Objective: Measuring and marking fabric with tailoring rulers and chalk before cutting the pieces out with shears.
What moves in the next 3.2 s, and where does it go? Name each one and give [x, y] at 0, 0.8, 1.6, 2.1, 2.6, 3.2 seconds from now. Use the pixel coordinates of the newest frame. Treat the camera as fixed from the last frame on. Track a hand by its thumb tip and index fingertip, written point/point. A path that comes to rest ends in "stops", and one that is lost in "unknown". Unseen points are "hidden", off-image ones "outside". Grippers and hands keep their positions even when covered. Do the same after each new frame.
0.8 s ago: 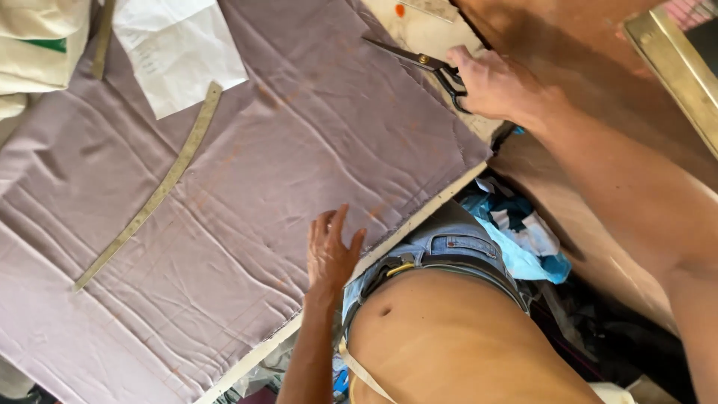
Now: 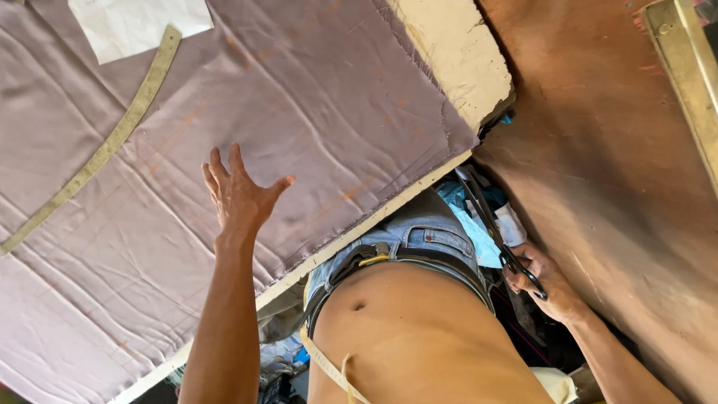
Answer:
black-handled tailor's shears: [497, 238] [473, 189] [453, 161] [440, 137] [425, 114] [402, 86]
right hand: [511, 278]/[506, 259] [480, 242]/[486, 210] [456, 211]/[466, 189] [440, 179]/[454, 163] [424, 151]/[442, 143] [401, 127]/[430, 122]

